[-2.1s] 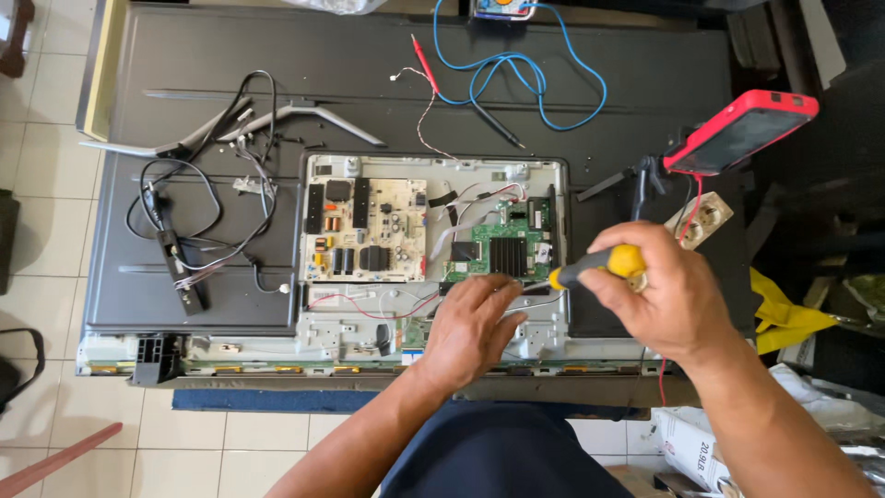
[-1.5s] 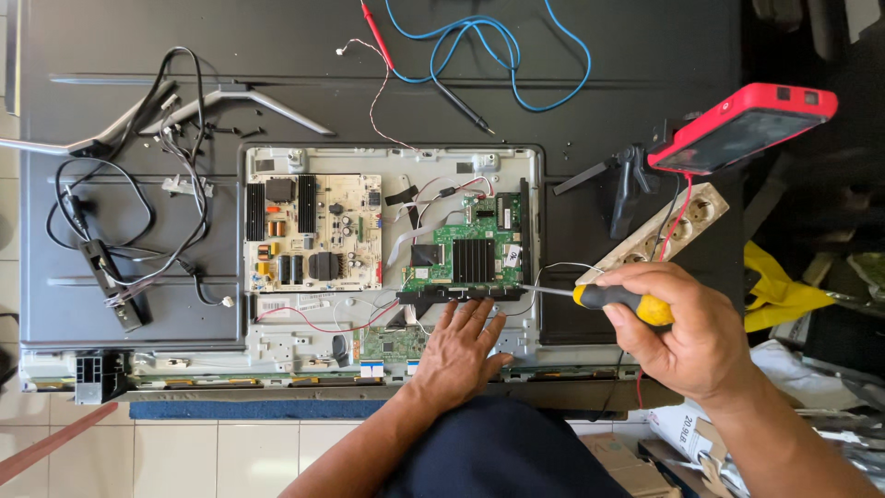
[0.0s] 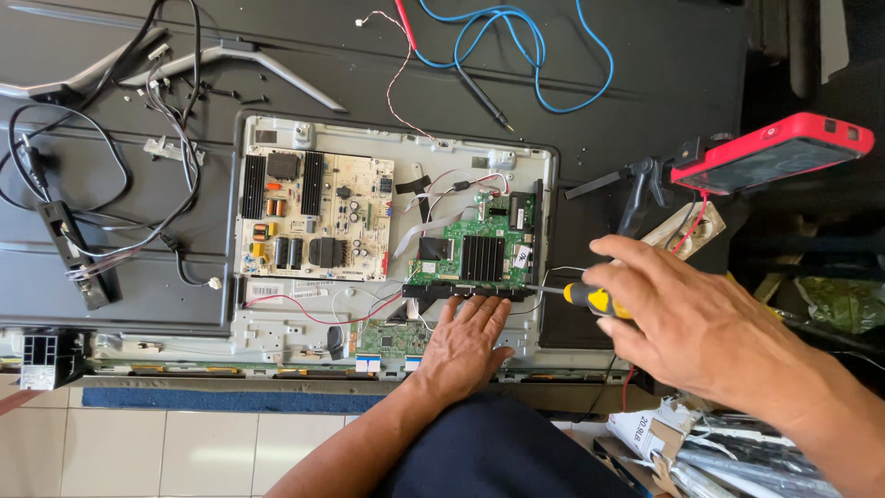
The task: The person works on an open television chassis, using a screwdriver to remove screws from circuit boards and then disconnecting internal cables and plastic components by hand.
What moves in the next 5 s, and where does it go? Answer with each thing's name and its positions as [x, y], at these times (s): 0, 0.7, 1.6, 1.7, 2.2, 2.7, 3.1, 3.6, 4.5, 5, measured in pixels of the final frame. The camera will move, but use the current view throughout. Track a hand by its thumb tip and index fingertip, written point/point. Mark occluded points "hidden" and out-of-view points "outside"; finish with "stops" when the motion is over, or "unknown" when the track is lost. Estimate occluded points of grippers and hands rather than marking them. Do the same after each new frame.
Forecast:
yellow and black screwdriver: [581, 295] [580, 296] [586, 301] [585, 305] [524, 279] [483, 274] [471, 274] [470, 268] [577, 224] [644, 197]
left hand: [513, 348]/[509, 299] [515, 347]/[510, 298] [517, 348]/[512, 299] [516, 347]/[511, 299] [455, 339]/[462, 323] [400, 292]/[394, 277] [399, 288]/[397, 284] [420, 298]/[394, 288] [417, 297]/[396, 293] [503, 324]/[498, 311]
right hand: [600, 330]/[601, 264] [579, 325]/[606, 305] [598, 315]/[611, 294] [601, 326]/[605, 295] [554, 314]/[573, 266] [511, 300]/[523, 260] [498, 296]/[508, 259] [495, 286]/[506, 246] [432, 318]/[426, 279] [664, 209]/[704, 165]

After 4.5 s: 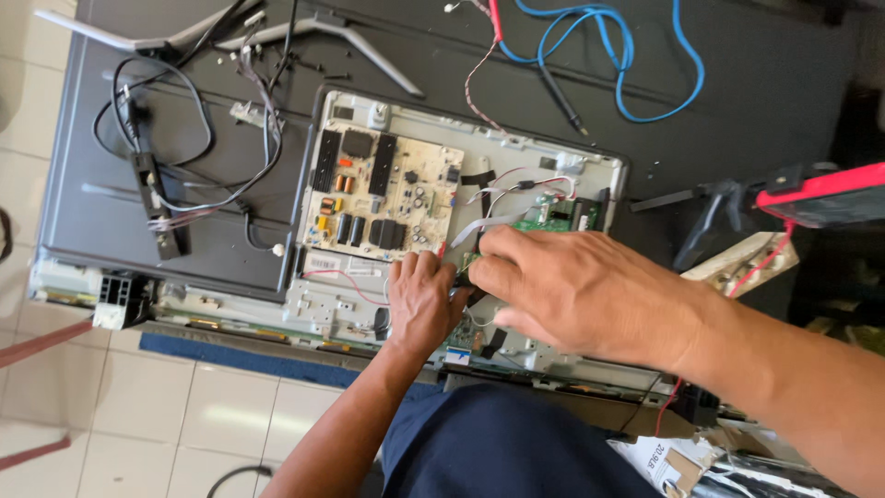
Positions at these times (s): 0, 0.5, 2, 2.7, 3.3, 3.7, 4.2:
yellow and black screwdriver: [676, 233] [765, 216] [734, 186] [726, 194] [714, 153] [680, 155] [678, 180]
left hand: [468, 288]/[448, 282] [554, 327]/[549, 313] [616, 202]/[606, 203] [608, 206]/[612, 205] [581, 184]/[579, 176] [568, 192]/[564, 187] [565, 197]/[559, 193]
right hand: [500, 312]/[502, 272] [763, 232]/[818, 190] [705, 204]/[699, 174] [670, 216]/[694, 175] [662, 151]/[692, 113] [635, 159]/[659, 125] [637, 195]/[641, 173]

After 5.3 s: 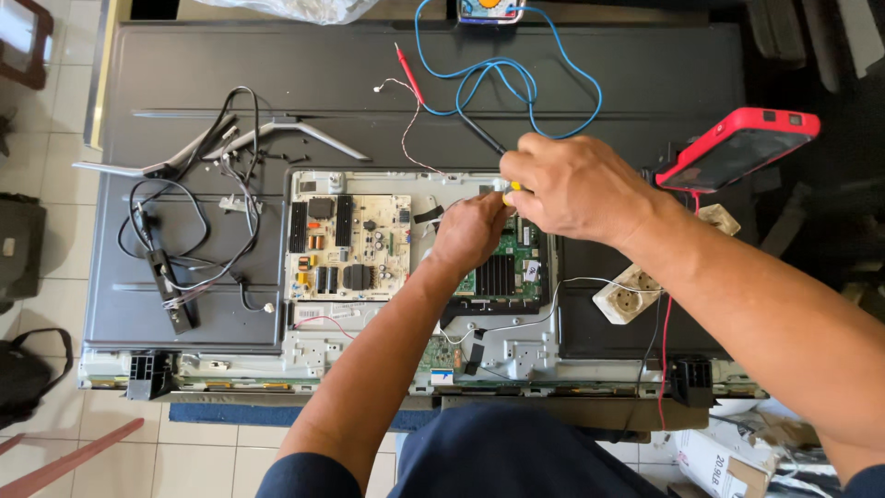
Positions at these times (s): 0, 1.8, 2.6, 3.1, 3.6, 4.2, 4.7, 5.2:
yellow and black screwdriver: [514, 188] [445, 115] stops
thin red and white twisted cable: [409, 125] [372, 162] [401, 165] [403, 165] stops
left hand: [503, 216]/[499, 213] [340, 436]/[345, 428] [343, 421]/[349, 415] stops
right hand: [507, 203]/[517, 191] [377, 152]/[378, 152] [417, 211]/[416, 207] stops

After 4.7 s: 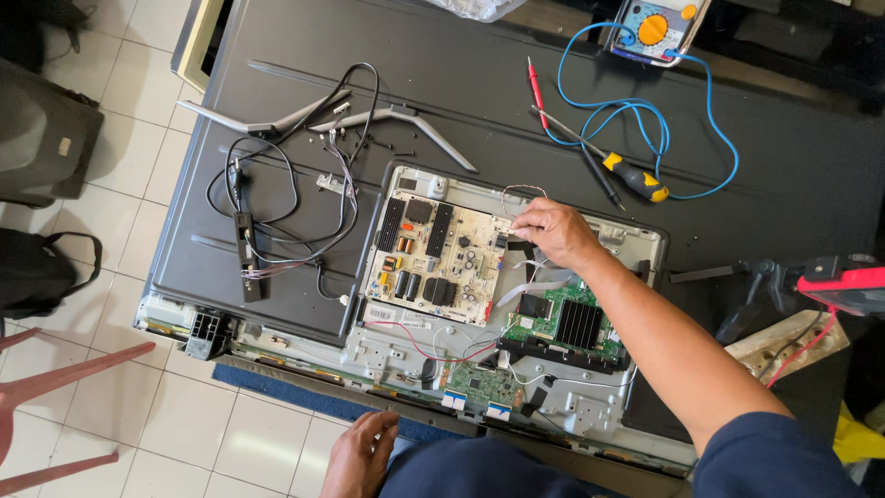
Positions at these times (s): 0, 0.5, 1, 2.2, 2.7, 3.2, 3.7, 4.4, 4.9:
thin red and white twisted cable: [523, 187] [524, 188] [522, 192] [523, 190] [522, 190] [516, 183] [521, 184] [530, 225] [515, 238]
right hand: [516, 233]/[512, 229] [517, 234]/[516, 230] [513, 241]/[516, 238] [512, 236]/[513, 231] [513, 233]/[511, 228] [509, 232]/[502, 224] [567, 185]/[557, 180] [529, 233]/[529, 232] [520, 237]/[521, 237]

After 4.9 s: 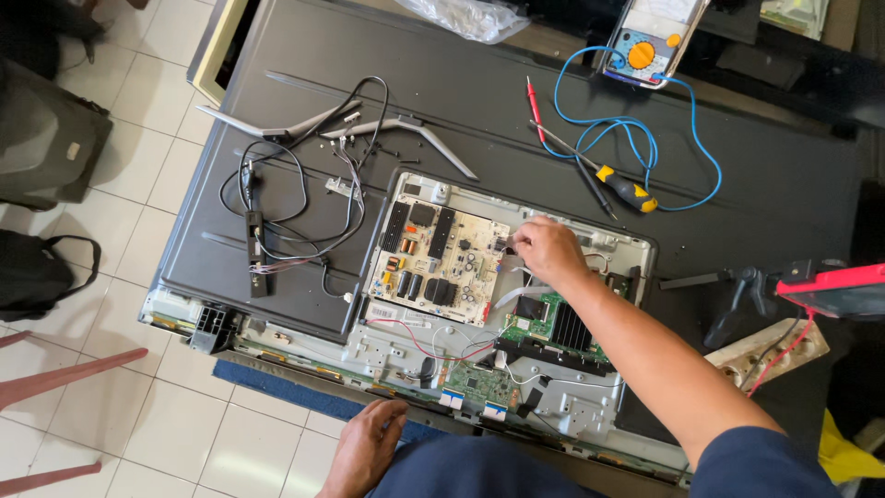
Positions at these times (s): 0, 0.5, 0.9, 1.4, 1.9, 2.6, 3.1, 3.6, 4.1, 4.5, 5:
black plastic module with wire harness: [256, 253] [256, 253] [256, 253] [267, 255] [365, 316] [316, 469] [321, 485] [449, 421] [469, 422] [382, 465] [441, 479]
left hand: [402, 420]/[406, 410] [380, 418]/[384, 409] [296, 357]/[303, 349] [276, 283]/[240, 239] [336, 329]/[333, 342] [345, 457]/[332, 461] [374, 461]/[395, 445] [458, 434]/[433, 439] [469, 453]/[460, 452] [514, 428]/[501, 449] [551, 410]/[542, 420]
right hand: [517, 243]/[519, 243] [509, 295]/[532, 293] [405, 265]/[410, 262] [303, 207]/[308, 206] [520, 194]/[504, 202] [559, 378]/[546, 367] [531, 383]/[518, 376] [539, 371]/[537, 366] [484, 415]/[485, 407] [583, 398]/[573, 373] [578, 393]/[582, 395]

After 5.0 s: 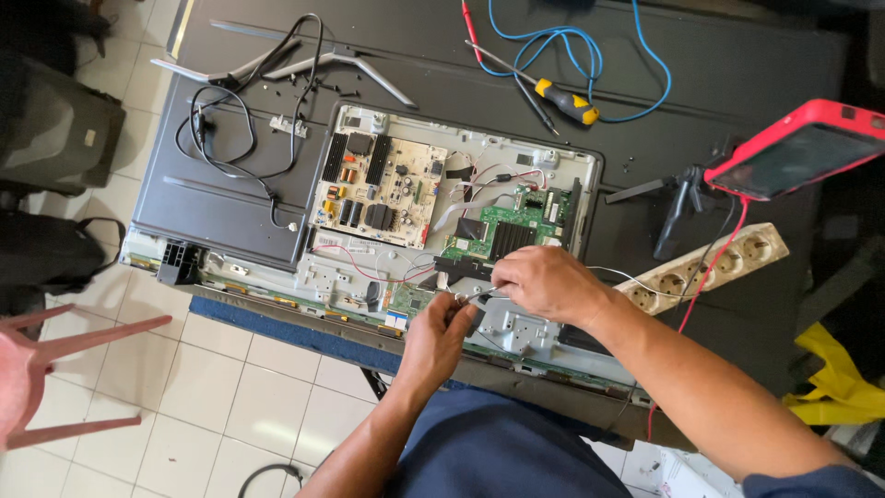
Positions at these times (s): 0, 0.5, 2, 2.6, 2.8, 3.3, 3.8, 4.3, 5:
black plastic module with wire harness: [379, 383] [457, 259] [464, 249] [477, 253] [470, 260] [435, 263] [431, 246] [436, 257] [435, 257]
black plastic port cover strip: [470, 270] [470, 270] [470, 270] [470, 270] [470, 270] [463, 271] [470, 275] [476, 285] [490, 271]
left hand: [473, 310]/[468, 322] [461, 261]/[451, 266] [460, 253]/[457, 247] [465, 276]/[471, 261] [461, 275]/[465, 255] [435, 273]/[425, 246] [438, 257]/[438, 240] [439, 269]/[439, 258] [439, 262]/[441, 255]
right hand: [499, 292]/[503, 294] [481, 251]/[482, 250] [483, 255]/[490, 257] [489, 257]/[494, 265] [497, 259]/[492, 263] [470, 265]/[465, 255] [493, 288]/[489, 286] [504, 308]/[504, 283] [521, 286]/[525, 279]

